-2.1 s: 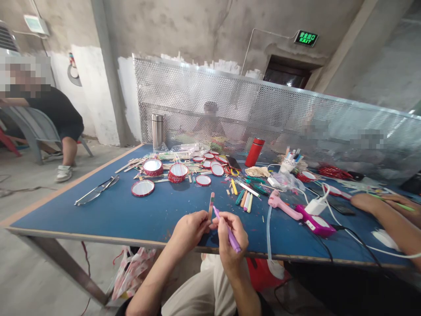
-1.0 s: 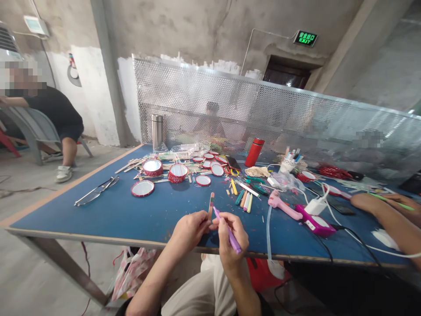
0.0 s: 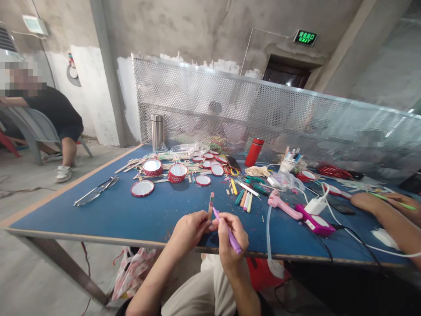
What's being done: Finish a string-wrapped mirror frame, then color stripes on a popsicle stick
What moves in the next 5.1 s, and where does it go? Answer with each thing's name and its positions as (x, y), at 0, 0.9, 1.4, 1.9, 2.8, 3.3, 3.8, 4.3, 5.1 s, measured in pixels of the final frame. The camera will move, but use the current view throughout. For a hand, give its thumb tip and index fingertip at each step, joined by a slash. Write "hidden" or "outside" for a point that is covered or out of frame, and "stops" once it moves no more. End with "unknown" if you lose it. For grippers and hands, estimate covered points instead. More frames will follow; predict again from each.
purple marker: (227, 230) (234, 233) (238, 230) (239, 230) (238, 231) (238, 232) (238, 232) (245, 233) (235, 223)
right hand: (223, 220)/(219, 218) (231, 225)/(228, 219) (230, 225)/(227, 223) (231, 223)/(230, 220) (229, 224)/(229, 220) (230, 224)/(230, 220) (230, 226)/(230, 221) (238, 221)/(233, 212) (233, 215)/(224, 215)

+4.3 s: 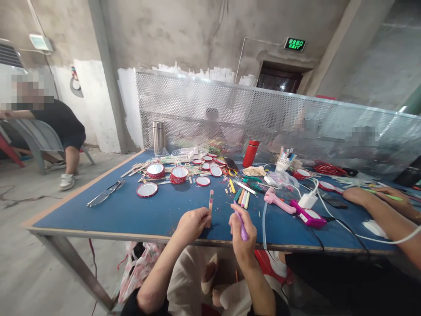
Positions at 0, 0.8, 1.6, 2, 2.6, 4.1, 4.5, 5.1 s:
purple marker: (241, 225) (232, 215) (224, 221) stops
right hand: (234, 214)/(230, 207) (230, 208)/(222, 209) (221, 216)/(215, 213) (223, 216)/(216, 214) (222, 216)/(216, 212) (220, 216)/(215, 212) (219, 216)/(215, 212) (223, 216)/(218, 212)

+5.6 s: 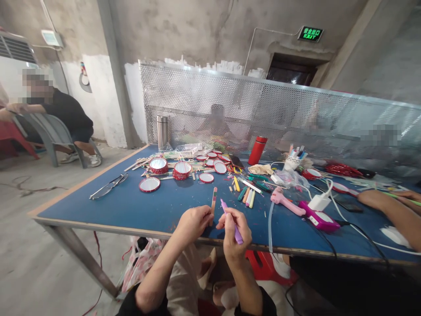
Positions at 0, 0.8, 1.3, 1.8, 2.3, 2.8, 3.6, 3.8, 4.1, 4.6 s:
striped popsicle stick: (213, 204) (212, 199) (207, 197) (205, 196) (205, 196) (208, 195) stops
purple marker: (232, 222) (230, 208) (219, 210) stops
left hand: (210, 215)/(208, 224) (210, 213)/(208, 221) (207, 208)/(206, 217) (207, 208)/(205, 216) (207, 208)/(205, 217) (206, 208)/(204, 218) (207, 207)/(205, 216) (207, 207)/(203, 216) (208, 207)/(205, 217) (210, 209)/(205, 219)
right hand: (228, 215)/(224, 211) (221, 208)/(218, 207) (211, 214)/(209, 213) (212, 213)/(208, 215) (213, 213)/(208, 215) (211, 214)/(207, 216) (212, 212)/(208, 216) (212, 212)/(209, 217) (215, 212)/(209, 216) (215, 212)/(210, 214)

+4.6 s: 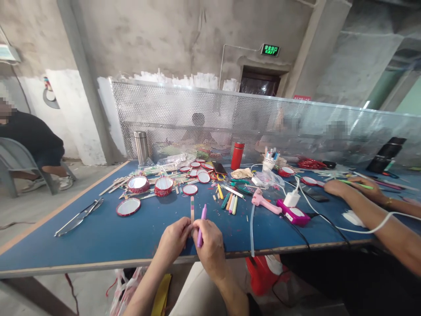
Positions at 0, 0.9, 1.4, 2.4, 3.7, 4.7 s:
purple marker: (202, 226) (225, 222) (226, 219) hidden (234, 207) (234, 207)
right hand: (197, 226)/(193, 229) (225, 214)/(216, 214) (229, 225)/(219, 215) (238, 207)/(237, 210) (236, 191)/(237, 186) (236, 197)/(234, 201)

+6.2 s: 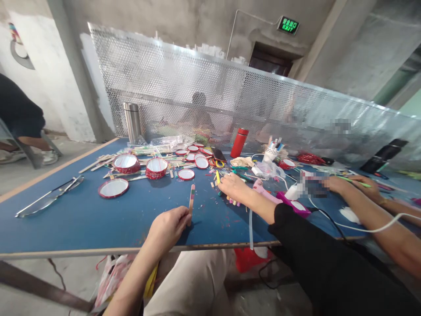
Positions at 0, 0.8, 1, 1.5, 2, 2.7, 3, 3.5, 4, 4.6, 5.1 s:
teal marker: hidden (222, 212) (219, 214) (215, 221) (250, 197) hidden hidden hidden hidden hidden (252, 201)
pale pink marker: (231, 195) (231, 195) (231, 195) (231, 195) (231, 195) (232, 194) (232, 193) hidden hidden hidden (245, 199)

